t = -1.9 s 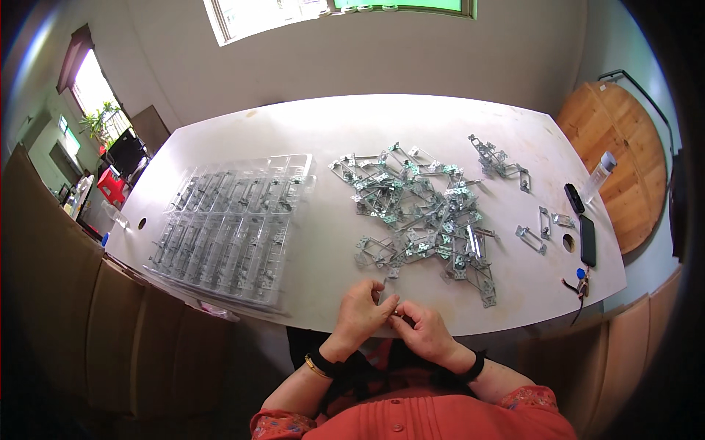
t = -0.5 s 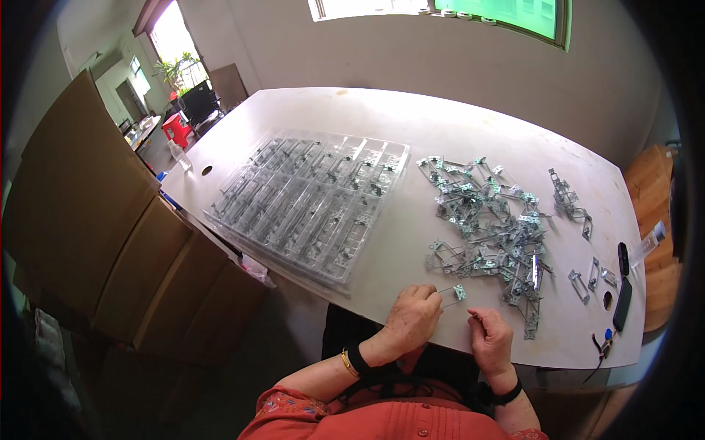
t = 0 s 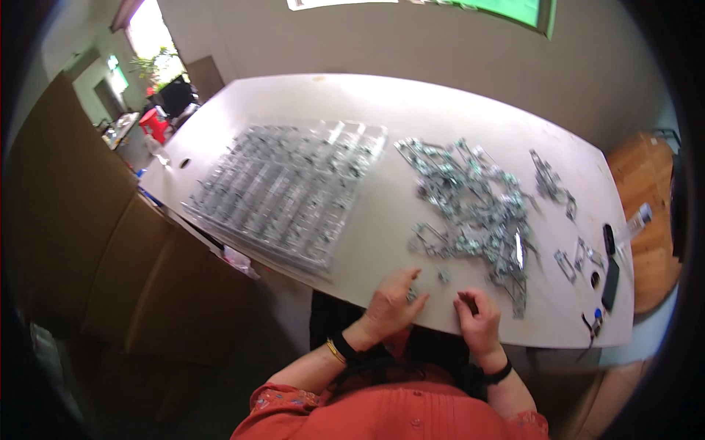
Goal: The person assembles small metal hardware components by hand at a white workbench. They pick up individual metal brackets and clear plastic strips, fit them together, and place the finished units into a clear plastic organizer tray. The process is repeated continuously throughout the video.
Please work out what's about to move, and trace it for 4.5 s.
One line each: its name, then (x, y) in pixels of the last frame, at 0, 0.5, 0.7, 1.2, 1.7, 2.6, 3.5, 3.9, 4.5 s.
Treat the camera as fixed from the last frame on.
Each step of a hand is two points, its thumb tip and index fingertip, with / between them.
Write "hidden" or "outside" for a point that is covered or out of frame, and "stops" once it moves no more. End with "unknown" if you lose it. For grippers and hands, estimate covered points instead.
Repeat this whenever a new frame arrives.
left hand: (422, 295)/(417, 269) (418, 300)/(422, 278) stops
right hand: (457, 302)/(461, 294) (463, 292)/(467, 288) (461, 284)/(464, 281) stops

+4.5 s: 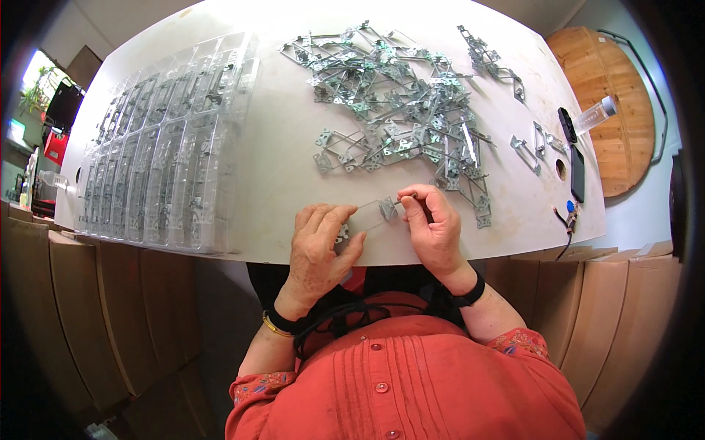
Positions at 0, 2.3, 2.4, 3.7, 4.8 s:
rectangular metal bracket: (367, 219) (364, 216) (364, 216) (360, 215) (351, 209)
left hand: (355, 235)/(352, 209) (355, 232)/(350, 207) (354, 232)/(350, 207) (352, 230)/(344, 199) (325, 231)/(324, 223)

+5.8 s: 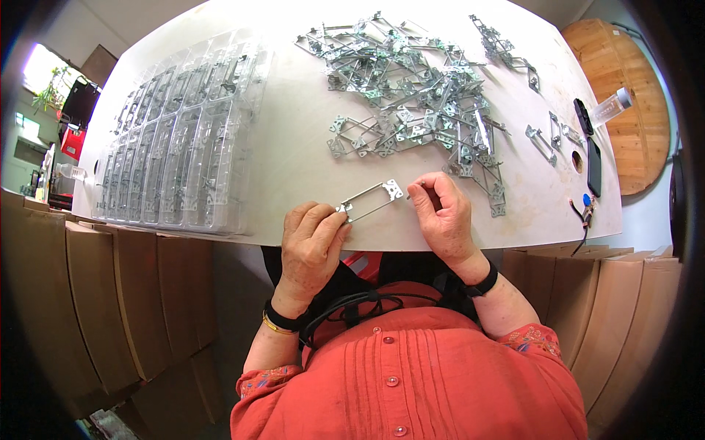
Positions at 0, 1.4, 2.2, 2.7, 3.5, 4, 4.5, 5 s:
small dark screw: (409, 198) (402, 192) (387, 206) (405, 195) (406, 195) (396, 197) stops
left hand: (345, 226)/(342, 215) (344, 191)/(340, 185) (368, 191)/(351, 205) (352, 202)/(346, 191) (370, 223)/(363, 193) stops
right hand: (411, 187)/(418, 187) (407, 191)/(413, 191) (392, 213)/(399, 207) (398, 201)/(401, 196) (411, 194)/(410, 184) (402, 198)/(402, 189) (403, 198)/(405, 191) (401, 199)/(407, 193)

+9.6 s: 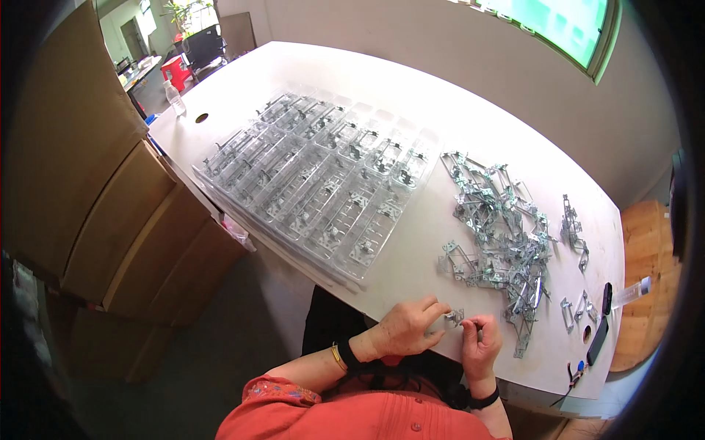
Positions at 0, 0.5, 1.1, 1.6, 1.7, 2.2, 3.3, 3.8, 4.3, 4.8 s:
right hand: (465, 322)/(470, 323) (468, 322)/(473, 324) (467, 322)/(472, 324) (466, 323)/(472, 324) (467, 323)/(472, 324) (468, 323)/(470, 323) (467, 313)/(471, 307) stops

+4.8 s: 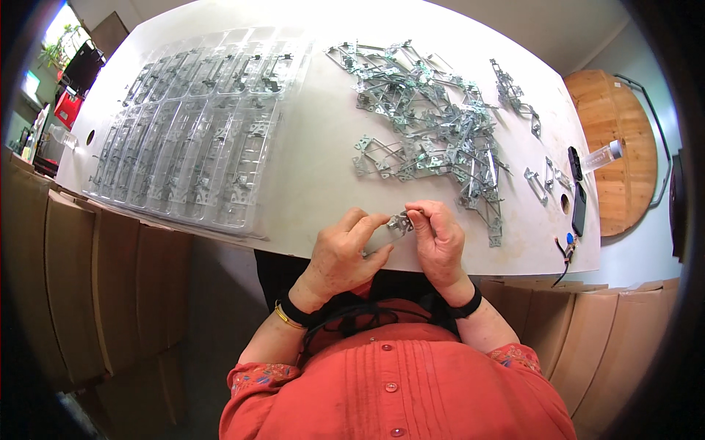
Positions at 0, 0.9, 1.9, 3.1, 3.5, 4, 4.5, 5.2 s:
rectangular metal bracket: (383, 235) (383, 235) (382, 235) (395, 225) (367, 228) (360, 235) (364, 240) (367, 245)
left hand: (384, 246)/(386, 218) (385, 247)/(386, 218) (385, 246)/(385, 218) (400, 235)/(395, 206) (380, 235)/(367, 208) (372, 239)/(359, 215) (374, 248)/(367, 221) (376, 255)/(368, 231)
right hand: (408, 214)/(412, 206) (410, 213)/(412, 207) (413, 212)/(417, 208) (447, 221)/(442, 218) (445, 227)/(444, 229) (444, 226)/(444, 229) (448, 226)/(449, 230) (449, 232)/(450, 238)

